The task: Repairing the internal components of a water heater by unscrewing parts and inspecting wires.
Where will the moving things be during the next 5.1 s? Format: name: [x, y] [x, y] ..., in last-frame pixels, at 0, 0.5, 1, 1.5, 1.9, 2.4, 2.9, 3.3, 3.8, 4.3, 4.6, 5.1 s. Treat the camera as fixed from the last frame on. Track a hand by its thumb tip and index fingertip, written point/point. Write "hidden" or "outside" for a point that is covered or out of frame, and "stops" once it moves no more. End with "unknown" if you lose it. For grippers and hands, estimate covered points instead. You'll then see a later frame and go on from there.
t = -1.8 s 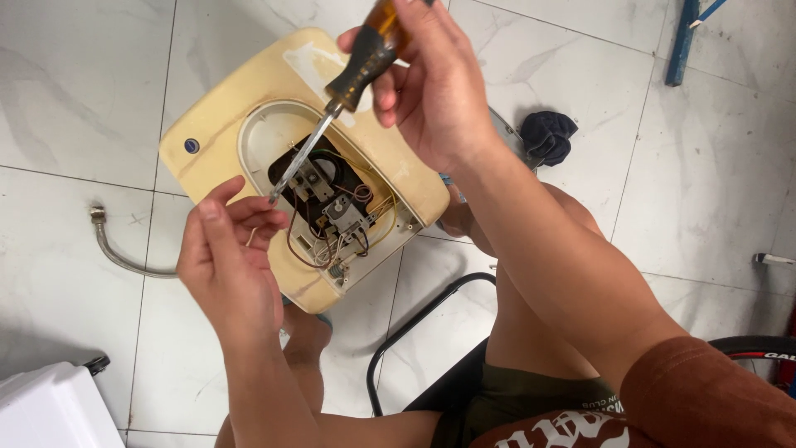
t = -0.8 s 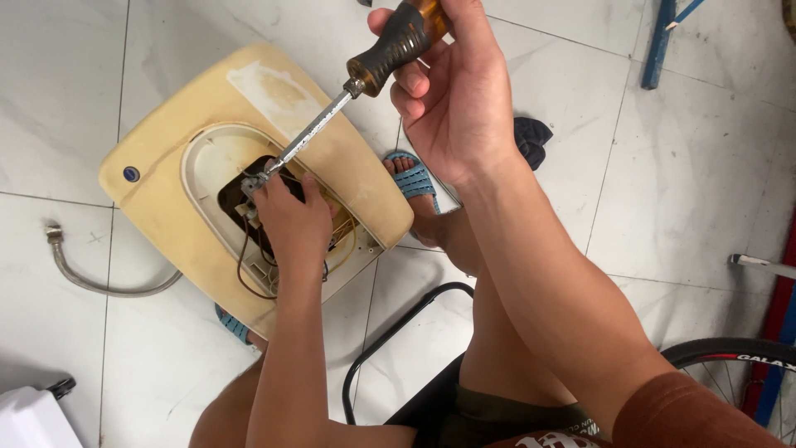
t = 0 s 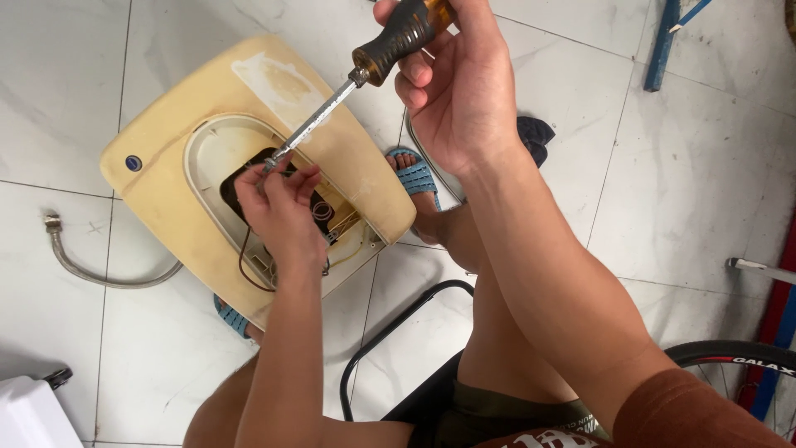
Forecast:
screwdriver with black and amber handle: [371, 67] [341, 81] [314, 105] [308, 109] [305, 112] [286, 138] [267, 178] [253, 165] [237, 164] [234, 163] [233, 163] [214, 168]
green wire with metal terminal: [284, 171] [274, 173] [259, 194] [258, 195] [260, 193] [262, 191] [262, 189] [261, 185] [253, 184] [253, 184] [253, 184] hidden
small screw: [267, 165] [254, 168] [241, 180] [235, 182] [233, 183] [219, 195] hidden hidden hidden hidden hidden hidden
left hand: [277, 178]/[272, 172] [271, 178]/[282, 167] [261, 201]/[277, 201] [257, 198]/[273, 201] [259, 196]/[274, 198] [260, 191]/[276, 196] [275, 197]/[292, 199] [271, 189]/[288, 194] [270, 177]/[286, 186] [272, 182]/[286, 189] [273, 183]/[288, 192] [260, 201]/[278, 206]
right hand: outside/[401, 7] [398, 5]/[369, 32] [365, 32]/[350, 50] [362, 37]/[348, 55] [357, 42]/[347, 53] [339, 84]/[335, 69] [255, 191]/[247, 159] [236, 183]/[234, 156] [222, 184]/[219, 158] [221, 184]/[217, 158] [220, 185]/[215, 159] [200, 192]/[194, 162]

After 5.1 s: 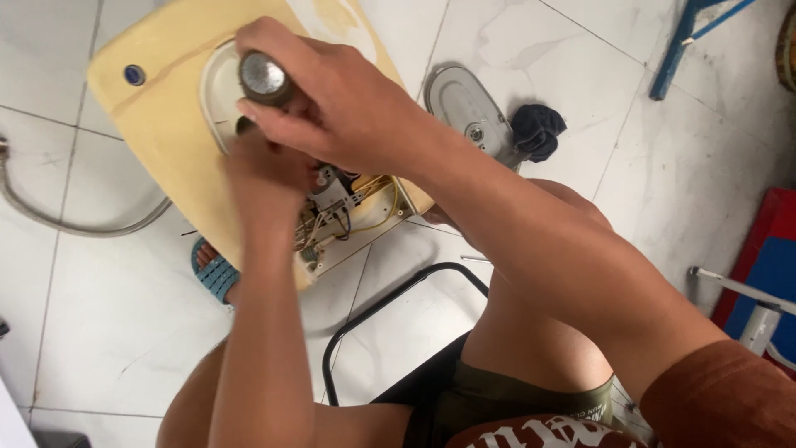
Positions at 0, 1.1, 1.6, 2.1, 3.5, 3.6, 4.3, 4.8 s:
screwdriver with black and amber handle: [266, 82] [234, 71] [245, 82] [230, 88] [229, 69] [229, 81] [248, 64] [246, 88]
left hand: [279, 145]/[300, 154] [244, 88]/[209, 38] [263, 92]/[243, 44] [260, 73]/[234, 33] [228, 82]/[210, 27] [251, 79]/[221, 35] [266, 84]/[232, 31] [263, 91]/[257, 45]
right hand: [243, 111]/[243, 68] [248, 112]/[230, 84] [272, 112]/[239, 94] [266, 118]/[237, 84] [251, 103]/[218, 66] [253, 104]/[233, 69] [239, 103]/[260, 74] [247, 115]/[252, 96]

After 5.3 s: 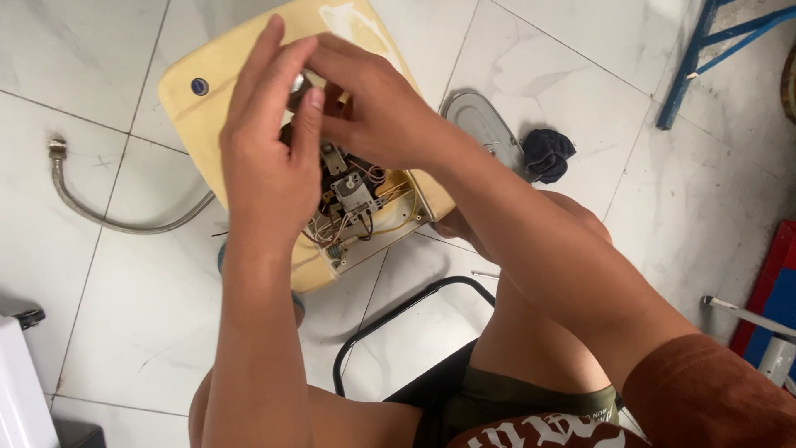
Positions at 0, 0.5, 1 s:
right hand: [307, 110]/[292, 91] [321, 109]/[300, 88] [322, 111]/[310, 100]

